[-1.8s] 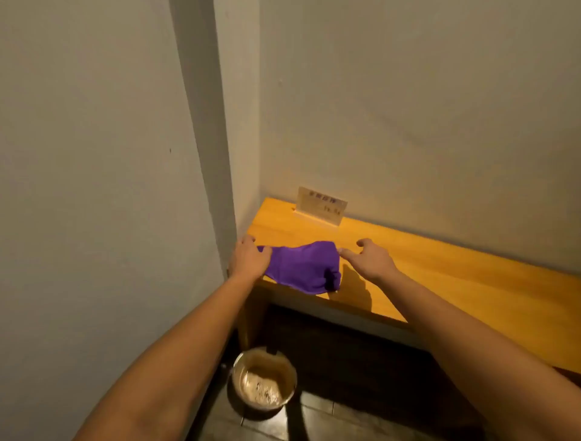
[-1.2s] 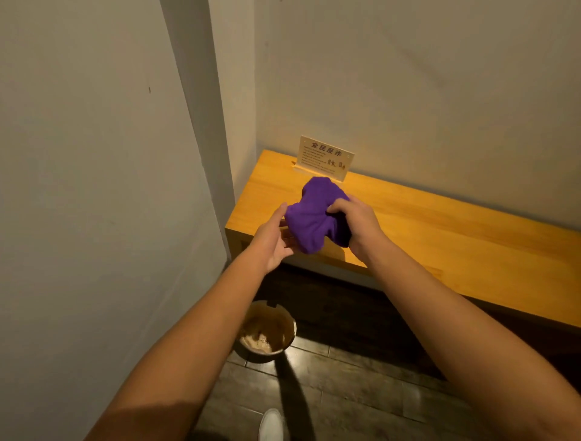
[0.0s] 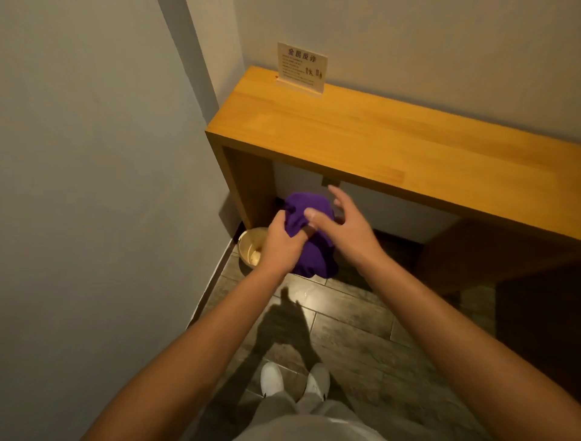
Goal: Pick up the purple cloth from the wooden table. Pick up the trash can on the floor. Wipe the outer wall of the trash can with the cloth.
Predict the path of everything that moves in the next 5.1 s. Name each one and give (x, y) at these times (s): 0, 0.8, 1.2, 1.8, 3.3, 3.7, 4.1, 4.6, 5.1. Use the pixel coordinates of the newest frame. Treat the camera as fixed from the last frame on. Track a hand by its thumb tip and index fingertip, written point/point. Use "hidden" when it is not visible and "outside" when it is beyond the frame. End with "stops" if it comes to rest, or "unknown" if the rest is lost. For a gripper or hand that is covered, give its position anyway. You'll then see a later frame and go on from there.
purple cloth: (310, 236) (338, 257) (309, 252) (304, 256) (285, 257) (282, 256) (282, 261) (290, 265) (283, 273)
beige plastic trash can: (255, 250) (255, 250) (255, 250) (269, 257) (285, 266) (282, 265) (285, 268) (281, 266) (280, 276)
left hand: (316, 222)/(307, 212) (298, 250)/(290, 242) (292, 252)/(285, 246) (285, 252)/(281, 252) (271, 255)/(273, 259) (264, 255)/(269, 261) (270, 258)/(275, 266) (262, 254)/(268, 259) (270, 258)/(275, 264)
right hand: (307, 210)/(328, 186) (333, 250)/(340, 235) (304, 249)/(310, 248) (301, 249)/(305, 255) (281, 259)/(279, 252) (276, 253)/(278, 244) (281, 257)/(279, 250) (287, 262)/(290, 251) (278, 271)/(280, 257)

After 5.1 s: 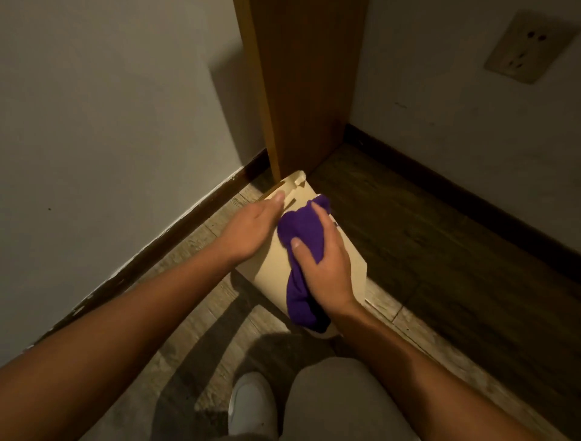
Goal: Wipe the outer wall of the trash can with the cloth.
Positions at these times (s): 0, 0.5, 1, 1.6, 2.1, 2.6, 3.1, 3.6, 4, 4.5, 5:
purple cloth: (303, 250) (320, 242) (297, 250) (276, 246) (294, 243) (257, 260) (282, 247) (303, 254) (251, 260) (288, 235) (284, 247)
beige plastic trash can: (298, 256) (293, 260) (292, 258) (290, 269) (275, 249) (258, 275) (253, 258) (259, 258) (271, 247) stops
left hand: (283, 195)/(293, 219) (266, 221)/(264, 244) (259, 216)/(267, 219) (260, 213)/(263, 241) (242, 216)/(246, 237) (268, 201)/(271, 217) (240, 188)/(237, 216) (251, 190)/(251, 217) (220, 181)/(230, 203) (222, 185)/(236, 202) (212, 192)/(224, 206)
right hand: (293, 238)/(312, 204) (314, 193)/(323, 201) (286, 253)/(304, 215) (265, 254)/(276, 216) (292, 209)/(300, 190) (261, 272)/(260, 231) (280, 207)/(282, 197) (288, 235)/(308, 202) (259, 301)/(238, 265) (285, 204)/(298, 177) (291, 281)/(277, 251)

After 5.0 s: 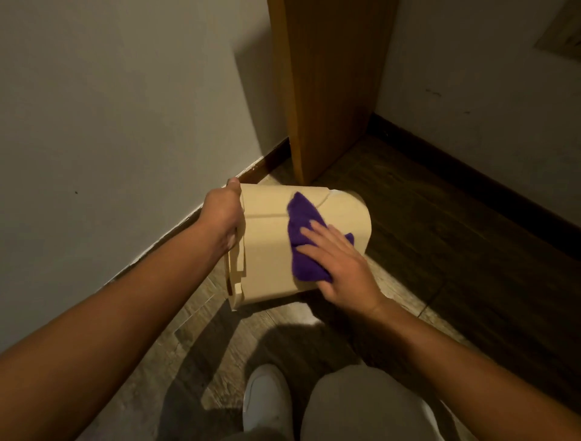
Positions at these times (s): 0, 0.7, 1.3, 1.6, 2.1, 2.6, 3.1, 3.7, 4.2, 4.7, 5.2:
purple cloth: (307, 238) (261, 230) (339, 244) (321, 241) (257, 234) (329, 234) (311, 244) (313, 224) (303, 221) (339, 224) (297, 276)
beige plastic trash can: (292, 240) (288, 235) (279, 242) (286, 250) (290, 238) (281, 245) (280, 244) (278, 229) (273, 223) (280, 234) (281, 229)
left hand: (234, 179)/(246, 195) (251, 183)/(258, 197) (247, 185)/(250, 208) (251, 187)/(260, 218) (227, 170)/(255, 205) (230, 190)/(240, 213) (228, 186)/(236, 204) (239, 185)/(249, 198) (250, 187)/(260, 196) (225, 185)/(238, 208) (217, 193)/(228, 207)
right hand: (312, 274)/(299, 242) (255, 248)/(256, 205) (338, 201)/(345, 193) (309, 187)/(315, 178) (248, 248)/(263, 195) (346, 208)/(349, 184) (301, 255)/(316, 216) (308, 173)/(309, 185) (286, 237)/(307, 194) (342, 205)/(360, 186) (291, 267)/(300, 242)

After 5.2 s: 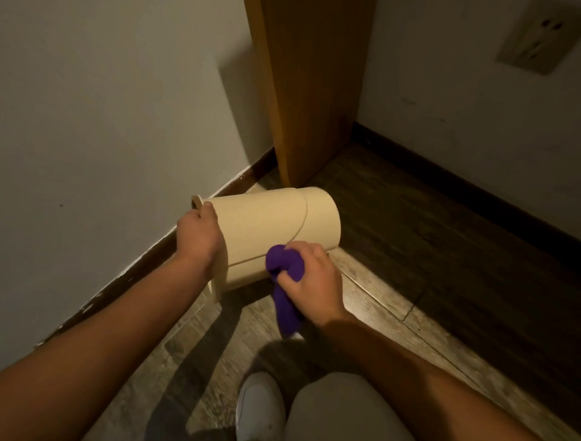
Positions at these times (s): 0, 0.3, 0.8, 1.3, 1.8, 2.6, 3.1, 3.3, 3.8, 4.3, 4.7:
purple cloth: (284, 280) (322, 222) (276, 260) (257, 264) (297, 236) (310, 228) (265, 242) (271, 231) (321, 244) (255, 246) (297, 224)
beige plastic trash can: (268, 235) (268, 240) (265, 253) (260, 259) (261, 263) (259, 247) (241, 268) (257, 247) (263, 249) (253, 249) (244, 236)
left hand: (204, 202)/(215, 215) (217, 205)/(228, 219) (228, 191)/(245, 217) (231, 200)/(234, 228) (231, 243)/(233, 254) (231, 247)/(231, 260) (258, 196)/(254, 220) (257, 213)/(259, 217) (238, 239)/(244, 231) (215, 219)/(222, 232) (200, 228)/(207, 227)
right hand: (278, 272)/(286, 247) (320, 203)/(337, 186) (269, 269)/(277, 238) (252, 250)/(255, 223) (295, 209)/(305, 195) (307, 205)/(317, 207) (255, 237)/(270, 201) (262, 207)/(276, 182) (317, 217)/(327, 208) (258, 226)/(264, 202) (303, 196)/(298, 200)

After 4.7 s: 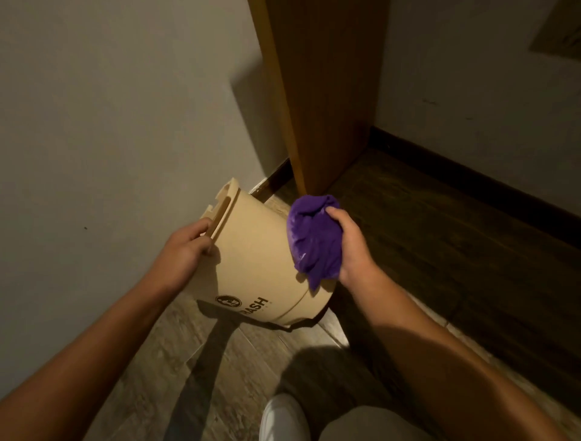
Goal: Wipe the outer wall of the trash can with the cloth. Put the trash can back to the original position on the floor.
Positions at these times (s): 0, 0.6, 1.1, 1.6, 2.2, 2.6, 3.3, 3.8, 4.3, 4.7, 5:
purple cloth: (315, 239) (296, 236) (253, 243) (332, 259) (268, 237) (310, 257) (349, 232) (376, 209) (445, 5) hidden hidden
beige plastic trash can: (259, 258) (250, 264) (257, 258) (249, 246) (240, 270) (252, 261) (262, 250) (269, 255) stops
left hand: (215, 249)/(223, 246) (209, 251)/(214, 261) (218, 218)/(226, 243) (194, 214)/(201, 234) (203, 268)/(199, 285) (227, 246)/(218, 265) (310, 232)/(284, 258) (333, 161)/(342, 182) outside unknown
right hand: (320, 209)/(316, 213) (275, 247)/(307, 216) (250, 271)/(246, 236) (333, 234)/(343, 219) (270, 261)/(261, 240) (315, 272)/(307, 259) (357, 260)/(346, 242) (388, 250)/(365, 221) outside unknown

